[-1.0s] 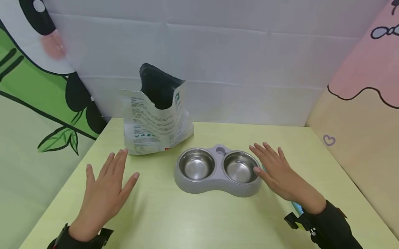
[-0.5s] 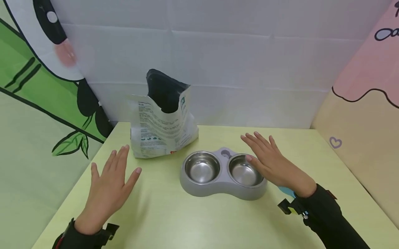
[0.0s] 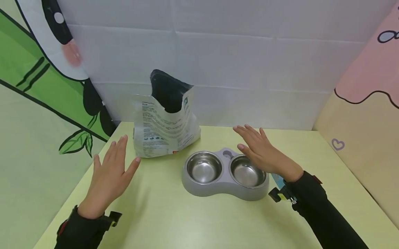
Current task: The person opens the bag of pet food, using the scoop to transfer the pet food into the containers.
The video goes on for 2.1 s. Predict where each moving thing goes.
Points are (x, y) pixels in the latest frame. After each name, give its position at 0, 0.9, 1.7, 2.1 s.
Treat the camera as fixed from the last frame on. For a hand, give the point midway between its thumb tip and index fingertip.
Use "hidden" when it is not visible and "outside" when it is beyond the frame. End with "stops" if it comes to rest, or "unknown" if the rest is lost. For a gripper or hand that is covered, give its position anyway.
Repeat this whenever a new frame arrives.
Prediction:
left hand: (128, 148) (123, 125) (124, 106) (128, 100)
right hand: (231, 137) (219, 116) (202, 102) (194, 91)

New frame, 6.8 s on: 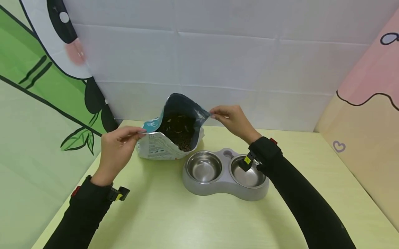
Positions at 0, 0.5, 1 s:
left hand: (139, 133) (139, 138) (141, 144)
right hand: (206, 117) (209, 120) (211, 125)

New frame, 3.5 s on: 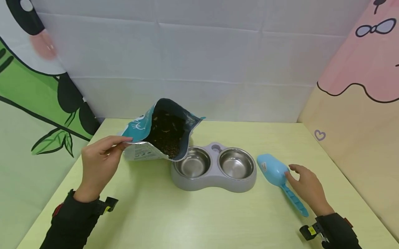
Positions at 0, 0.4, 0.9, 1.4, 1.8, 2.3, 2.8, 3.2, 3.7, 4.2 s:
blue plastic scoop: (277, 175) (277, 175) (277, 174) (277, 174) (276, 174) (286, 167) (292, 154) (289, 151) (284, 151) (279, 150)
right hand: (281, 169) (285, 184) (282, 192) (281, 192) (284, 188) (287, 181) (291, 173) (291, 174) (288, 173) (285, 172)

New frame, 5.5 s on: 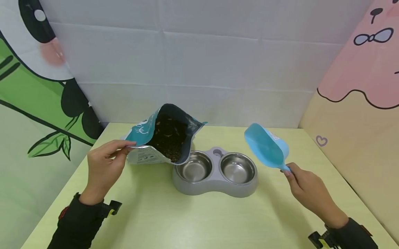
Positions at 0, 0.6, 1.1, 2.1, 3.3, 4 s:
blue plastic scoop: (271, 151) (264, 150) (260, 150) (248, 150) (238, 149) (229, 147)
right hand: (278, 174) (272, 173) (269, 172) (260, 173) (253, 171) (244, 169)

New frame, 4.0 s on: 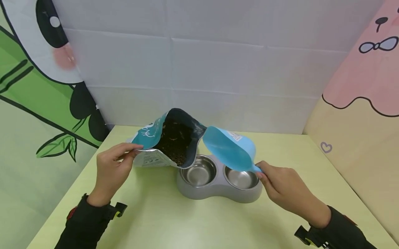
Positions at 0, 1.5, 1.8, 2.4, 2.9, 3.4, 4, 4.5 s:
blue plastic scoop: (234, 151) (218, 147) (213, 145) (201, 143) (194, 138) (188, 135) (185, 135) (182, 135)
right hand: (249, 173) (235, 168) (230, 165) (218, 158) (212, 153) (206, 151) (198, 148) (192, 146)

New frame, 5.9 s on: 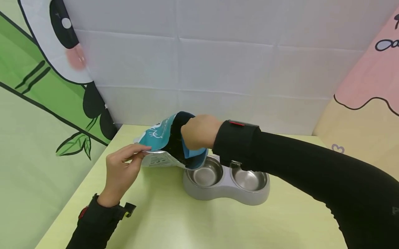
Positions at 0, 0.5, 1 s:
blue plastic scoop: (191, 149) (189, 157) (192, 155)
right hand: (189, 141) (182, 146) (188, 144)

